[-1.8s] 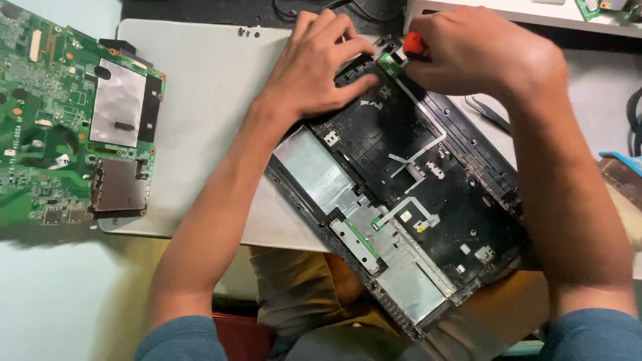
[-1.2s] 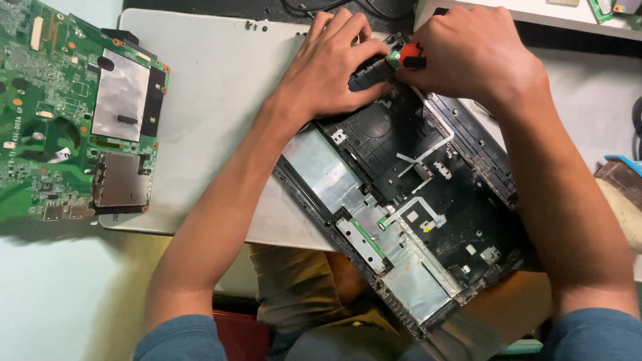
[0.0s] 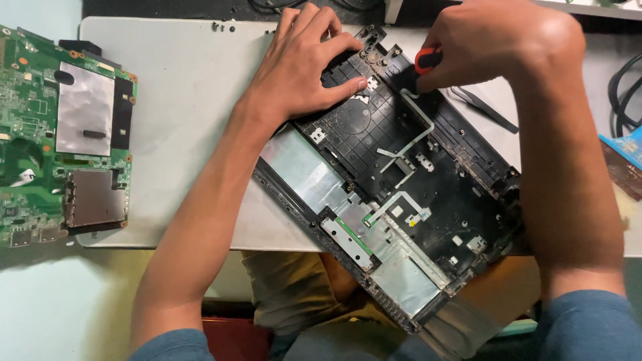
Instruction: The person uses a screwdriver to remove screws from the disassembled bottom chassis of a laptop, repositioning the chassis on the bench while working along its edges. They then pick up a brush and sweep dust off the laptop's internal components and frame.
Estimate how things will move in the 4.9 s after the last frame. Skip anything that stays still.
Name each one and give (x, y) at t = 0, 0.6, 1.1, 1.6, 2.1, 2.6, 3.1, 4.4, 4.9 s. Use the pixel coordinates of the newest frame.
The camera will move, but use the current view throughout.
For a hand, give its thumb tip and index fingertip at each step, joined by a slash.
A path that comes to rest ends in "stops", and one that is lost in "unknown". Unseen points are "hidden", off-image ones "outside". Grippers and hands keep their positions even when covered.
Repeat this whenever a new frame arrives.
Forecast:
black laptop chassis: (386, 180) (386, 179) (387, 181) (386, 179) (389, 176) (391, 171) (395, 167) (386, 186) (386, 186)
orange and black screwdriver: (427, 61) (407, 73) (411, 77) (413, 79) (425, 81) (507, 126) (501, 140) (502, 50) (513, 60)
small green circuit board with white ribbon cable: (417, 97) (436, 108) (443, 108) (442, 112) (446, 116) (469, 135) (468, 152) (431, 65) (437, 75)
left hand: (367, 82)/(359, 47) (365, 81)/(358, 47) (365, 82)/(350, 51) (363, 82)/(351, 51) (366, 81)/(352, 51) (367, 81)/(354, 54) (366, 75)/(355, 50) (412, 82)/(407, 82) (428, 101)/(418, 107)
right hand: (428, 77)/(466, 57) (410, 95)/(437, 89) (421, 104)/(437, 97) (422, 107)/(438, 99) (426, 108)/(454, 100) (471, 150)/(491, 153) (475, 168)/(504, 170) (455, 40)/(464, 49) (468, 49)/(478, 68)

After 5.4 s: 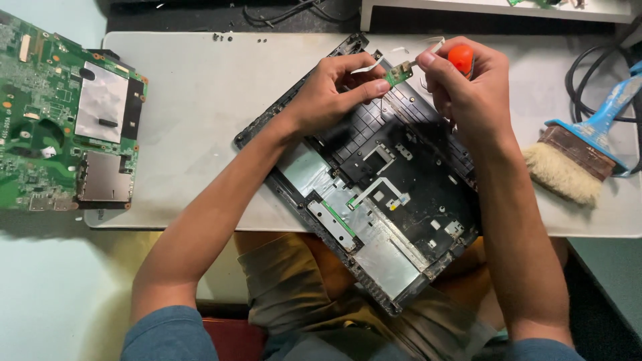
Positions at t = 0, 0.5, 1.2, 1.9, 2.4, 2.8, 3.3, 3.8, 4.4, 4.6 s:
black laptop chassis: (366, 175) (367, 177) (375, 173) (363, 187) (351, 195) (375, 197) (379, 198) (379, 197) (392, 188) (390, 192)
orange and black screwdriver: (460, 58) (575, 42) (482, 58) (468, 68) (456, 40) (518, 70) (524, 82) (523, 80) (532, 69) (525, 65)
small green circuit board with white ribbon cable: (398, 74) (523, 50) (493, 54) stops
left hand: (387, 88)/(382, 91) (369, 73)/(364, 69) (356, 103)/(330, 63) (346, 94)/(350, 55) (384, 127)/(370, 64) (430, 125)/(443, 63) (439, 128)/(447, 90) (437, 130)/(446, 81) (420, 77)/(399, 58) (391, 114)/(396, 75)
right hand: (422, 53)/(430, 68) (547, 38)/(562, 61) (533, 17)/(493, 51) (456, 81)/(453, 66) (432, 43)/(447, 45) (499, 60)/(507, 70) (502, 72)/(517, 81) (504, 71)/(517, 79) (528, 66)/(521, 65) (519, 65)/(515, 60)

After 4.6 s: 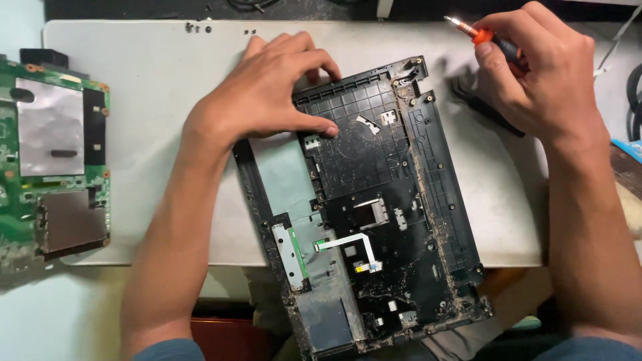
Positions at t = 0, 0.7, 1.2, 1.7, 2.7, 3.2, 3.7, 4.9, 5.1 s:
black laptop chassis: (361, 211) (366, 209) (363, 206) (362, 210) (357, 224) stops
orange and black screwdriver: (491, 39) (355, 87) (291, 86) (306, 95) outside outside (338, 31) (332, 62) (339, 49)
left hand: (337, 138)/(333, 87) (255, 133)/(260, 111) (238, 134)/(235, 119) (239, 134)/(236, 117) (233, 46)/(212, 74) outside (305, 38)/(272, 60) (298, 64)/(295, 67) (286, 55)/(280, 34)
right hand: (483, 42)/(478, 33) (344, 96)/(338, 77) (284, 91)/(279, 88) (303, 97)/(285, 90) outside outside (329, 30)/(318, 20) (310, 64)/(310, 51) (333, 61)/(326, 40)

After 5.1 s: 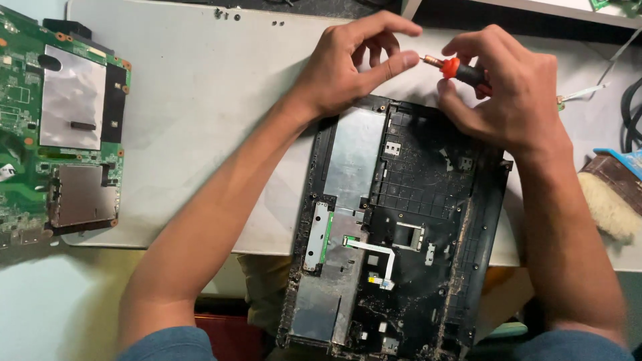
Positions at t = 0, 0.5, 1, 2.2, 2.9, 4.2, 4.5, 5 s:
black laptop chassis: (394, 234) (379, 230) (351, 217) (401, 225) (400, 221) stops
orange and black screwdriver: (458, 70) (446, 101) (429, 118) (424, 95) (411, 92) stops
left hand: (415, 59)/(419, 37) (353, 142)/(351, 60) (381, 118)/(387, 70) (329, 128)/(334, 92) stops
right hand: (446, 79)/(451, 57) (444, 112)/(444, 97) (417, 128)/(417, 113) (393, 87)/(399, 86) (385, 79)/(398, 103) (389, 73)/(394, 99) (386, 73)/(404, 105) (392, 72)/(391, 99)

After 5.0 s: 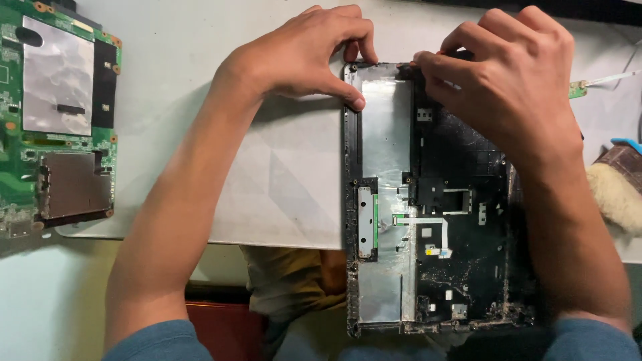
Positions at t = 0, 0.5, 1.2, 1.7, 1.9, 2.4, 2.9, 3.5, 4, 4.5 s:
orange and black screwdriver: (449, 58) (445, 57) (440, 58) (437, 59) (440, 58) (436, 56) (429, 58) (434, 60) (423, 63) (428, 62)
right hand: (423, 41)/(423, 70) (433, 42)/(422, 70) (414, 46)/(417, 73) (408, 49)/(413, 74) (410, 45)/(420, 74) (407, 51)/(413, 73) (400, 56)/(408, 72) (396, 61)/(408, 75) (383, 73)/(395, 71) (387, 68)/(402, 69)

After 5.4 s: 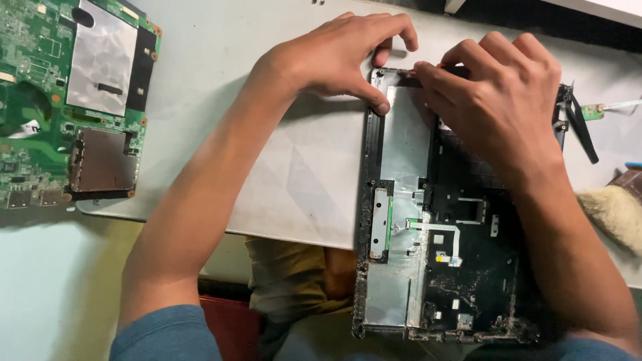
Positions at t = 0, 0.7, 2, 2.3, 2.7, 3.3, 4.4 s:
orange and black screwdriver: (451, 70) (450, 71) (474, 74) (468, 76) (445, 77) (442, 77) (454, 73)
right hand: (419, 75)/(425, 71) (416, 64)/(418, 77) (444, 69)/(446, 76) (430, 78)/(438, 84) (404, 75)/(419, 84) (400, 79)/(413, 84) (419, 73)/(427, 83)

